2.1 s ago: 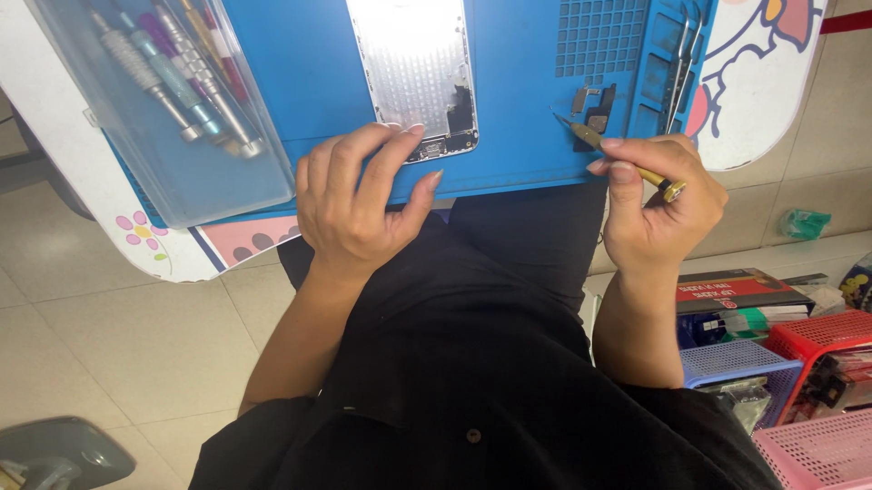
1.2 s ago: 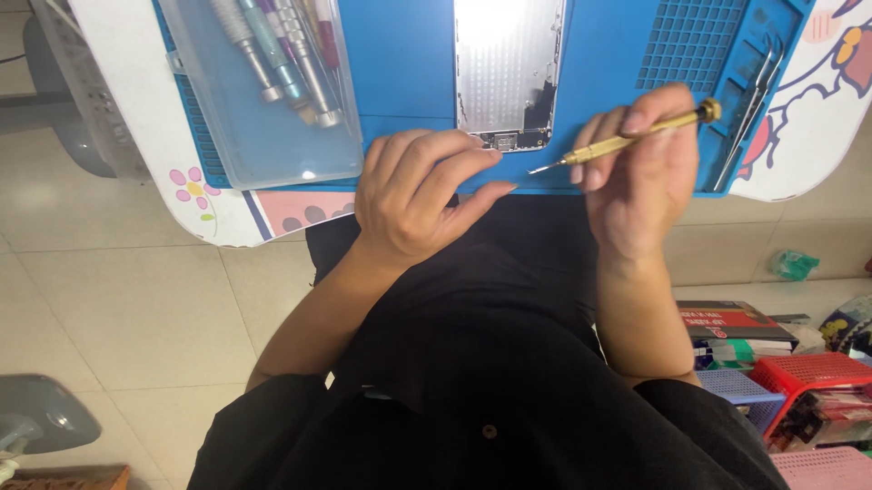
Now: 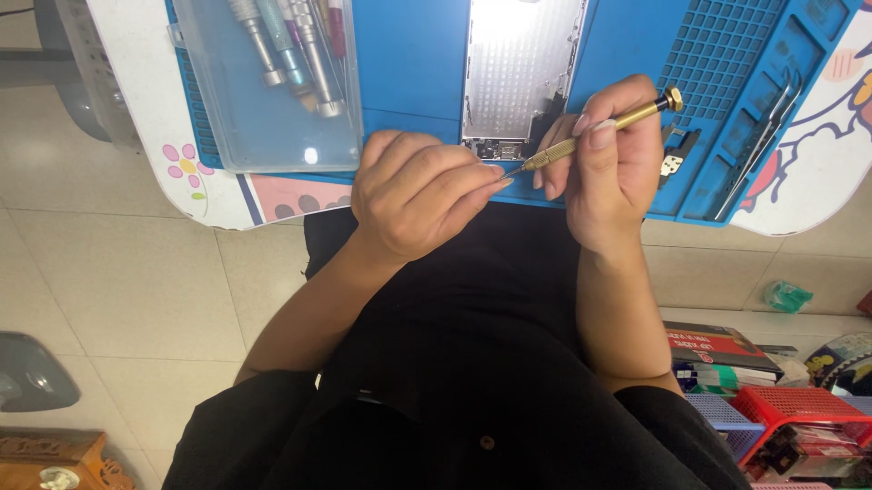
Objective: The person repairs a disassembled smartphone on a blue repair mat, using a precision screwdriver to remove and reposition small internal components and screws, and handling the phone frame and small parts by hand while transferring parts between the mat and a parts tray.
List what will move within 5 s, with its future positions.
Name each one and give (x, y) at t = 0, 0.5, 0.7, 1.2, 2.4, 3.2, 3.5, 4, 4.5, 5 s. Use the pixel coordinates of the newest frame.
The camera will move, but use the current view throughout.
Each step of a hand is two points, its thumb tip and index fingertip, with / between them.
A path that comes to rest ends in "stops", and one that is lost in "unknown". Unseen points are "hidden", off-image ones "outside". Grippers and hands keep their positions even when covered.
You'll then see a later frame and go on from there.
gold precision screwdriver: (597, 135) (602, 135) (608, 134) (608, 140) (604, 141) (616, 147) (612, 165) (592, 174) (585, 176) (578, 180)
left hand: (504, 179)/(492, 170) (509, 182)/(494, 171) (511, 182)/(496, 174) (509, 184)/(495, 174) (502, 174)/(487, 174) (511, 175)/(489, 168) (503, 162)/(491, 145) stops
right hand: (602, 123)/(590, 131) (609, 123)/(597, 130) (610, 124)/(599, 122) (608, 133)/(599, 127) (583, 135)/(583, 135) (610, 142)/(593, 133) (620, 183)/(595, 149) (576, 182)/(571, 154) (570, 182)/(563, 157) (556, 182)/(556, 159)

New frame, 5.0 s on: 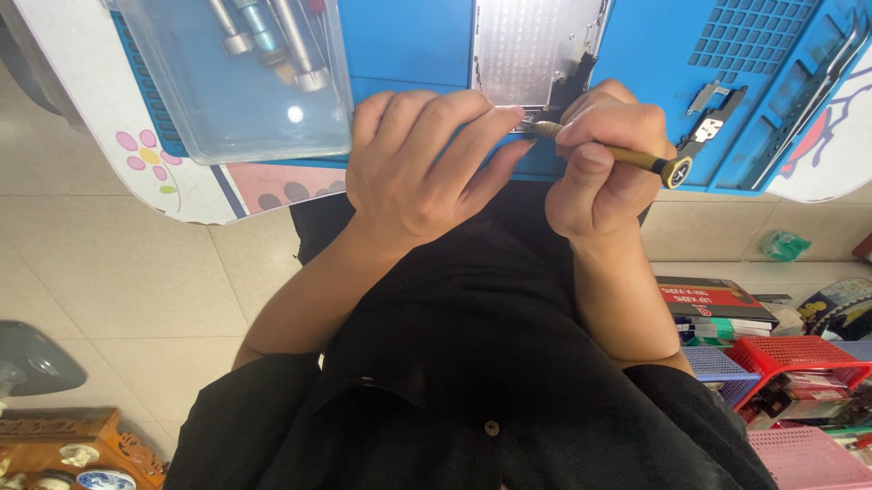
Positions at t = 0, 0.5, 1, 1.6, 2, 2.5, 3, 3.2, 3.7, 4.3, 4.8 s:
gold precision screwdriver: (610, 148) (586, 201) (568, 166) (546, 152) (546, 146) (640, 186) (821, 222) (813, 180) (774, 150) (761, 156) (797, 117)
black loudspeaker module: (713, 124) (713, 124) (713, 124) (713, 124) (713, 124) (713, 124) (713, 124) (713, 124) (713, 124) (693, 120) (665, 120)
left hand: (520, 136)/(509, 106) (509, 130)/(508, 101) (519, 141)/(508, 107) (512, 142)/(509, 98) (514, 141)/(508, 98) (527, 137)/(518, 103) (550, 177)/(530, 152) (599, 207)/(589, 190) (647, 201)/(661, 179) (642, 195)/(662, 180) (639, 190)/(663, 177)
right hand: (586, 152)/(582, 124) (515, 162)/(521, 126) (521, 152)/(559, 149) (539, 156)/(534, 107) (531, 147)/(537, 113) (574, 175)/(690, 81) (794, 180)/(797, 179) (777, 133)/(803, 124) (763, 123)/(760, 112) (752, 119)/(772, 119) (807, 98)/(806, 101)

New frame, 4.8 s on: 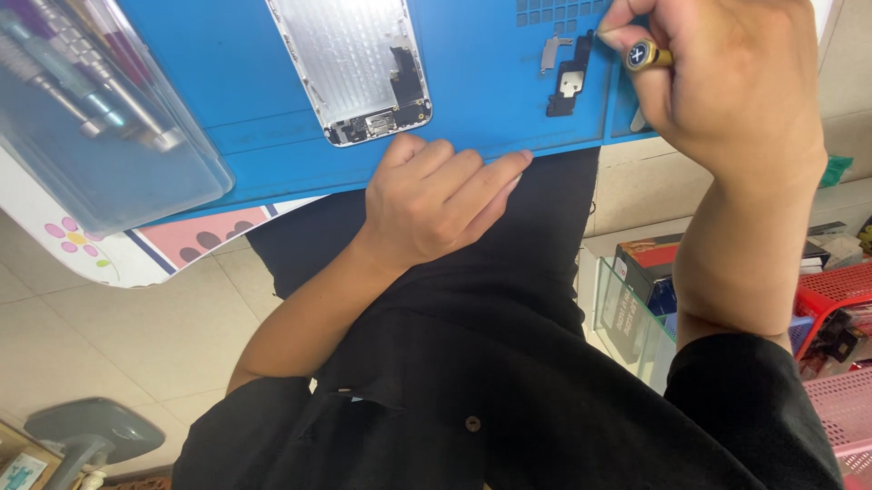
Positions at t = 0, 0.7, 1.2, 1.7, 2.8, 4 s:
gold precision screwdriver: (650, 57) (562, 24) (635, 42) (611, 108) (499, 157) (446, 115)
black loudspeaker module: (571, 78) (571, 78) (571, 78) (566, 84) (472, 119) (432, 78)
left hand: (512, 169)/(523, 153) (466, 182)/(492, 161) (471, 190)/(490, 166) (476, 198)/(494, 173) (392, 153)/(391, 113) (384, 153)/(375, 122)
right hand: (653, 36)/(651, 40) (588, 22)/(588, 30) (588, 46)/(585, 34) (531, 139)/(576, 56) (440, 179)/(460, 80) (405, 128)/(398, 47)

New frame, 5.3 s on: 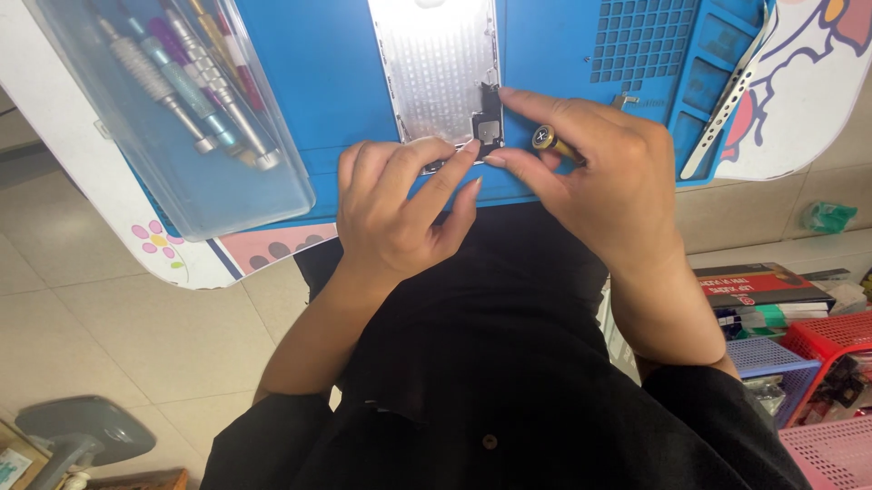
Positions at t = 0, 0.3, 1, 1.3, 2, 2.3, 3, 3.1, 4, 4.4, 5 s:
gold precision screwdriver: (556, 144) (554, 152) (526, 184) (527, 185) (533, 178) (541, 185) (552, 146) (551, 142) (527, 148) (534, 154) (534, 155)
right hand: (487, 163)/(502, 92) (493, 161)/(511, 97) (497, 165)/(503, 137) (510, 162)/(499, 135) (511, 179)/(485, 131) (499, 172)/(485, 130) (495, 157)/(503, 83) (490, 155)/(501, 84) (488, 157)/(491, 92) (487, 151)/(501, 112) (491, 155)/(493, 110)

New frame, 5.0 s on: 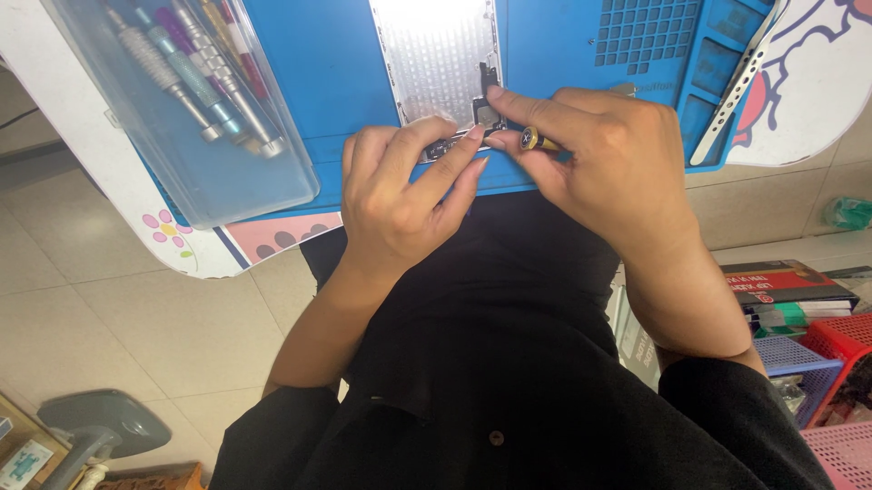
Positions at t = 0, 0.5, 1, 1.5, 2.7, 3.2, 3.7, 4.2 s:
gold precision screwdriver: (538, 140) (539, 141) (642, 137) (684, 133) (592, 149) (550, 145) (556, 138) (565, 135)
small silver metal bracket: (623, 90) (623, 90) (621, 90) (620, 91) (510, 139) (485, 121) (491, 123) (501, 125)
left hand: (480, 159)/(479, 129) (480, 157)/(478, 130) (483, 156)/(479, 131) (483, 157)/(478, 133) (477, 160)/(471, 133) (480, 157)/(473, 133) (490, 163)/(482, 129) (489, 142)/(500, 123)
right hand: (495, 141)/(495, 95) (493, 143)/(497, 96) (578, 123)/(583, 80) (636, 114)/(649, 84) (529, 141)/(532, 130) (512, 131)/(503, 125) (509, 125)/(509, 119) (513, 127)/(512, 115)

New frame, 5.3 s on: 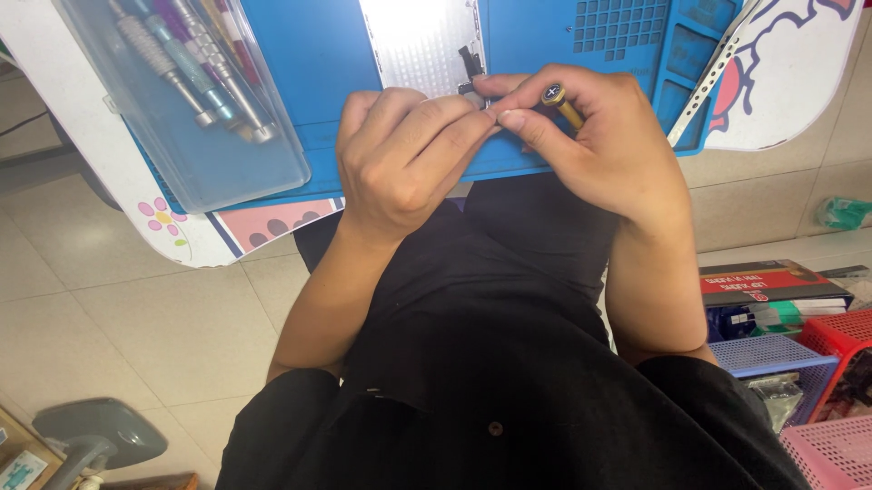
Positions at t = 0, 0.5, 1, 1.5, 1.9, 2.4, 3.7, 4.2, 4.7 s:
gold precision screwdriver: (563, 106) (565, 116) (563, 114) (558, 119) (529, 145) (525, 153) (525, 152) (524, 153) (594, 144)
small silver metal bracket: (490, 109) (489, 124) (492, 119) (500, 115) (437, 75) (443, 68) (460, 60) (458, 60) (457, 53)
left hand: (495, 122)/(491, 108) (485, 128)/(474, 120) (484, 123)/(470, 120) (488, 123)/(486, 106) (429, 102)/(432, 86) (433, 105)/(439, 75) (438, 84)/(457, 69) (437, 90)/(458, 71) (438, 83)/(454, 64)
right hand: (506, 114)/(508, 108) (505, 119)/(491, 102) (502, 122)/(489, 100) (507, 110)/(486, 101) (473, 151)/(478, 109) (473, 146)/(480, 102) (476, 139)/(483, 105) (477, 139)/(483, 105) (552, 122)/(523, 98)

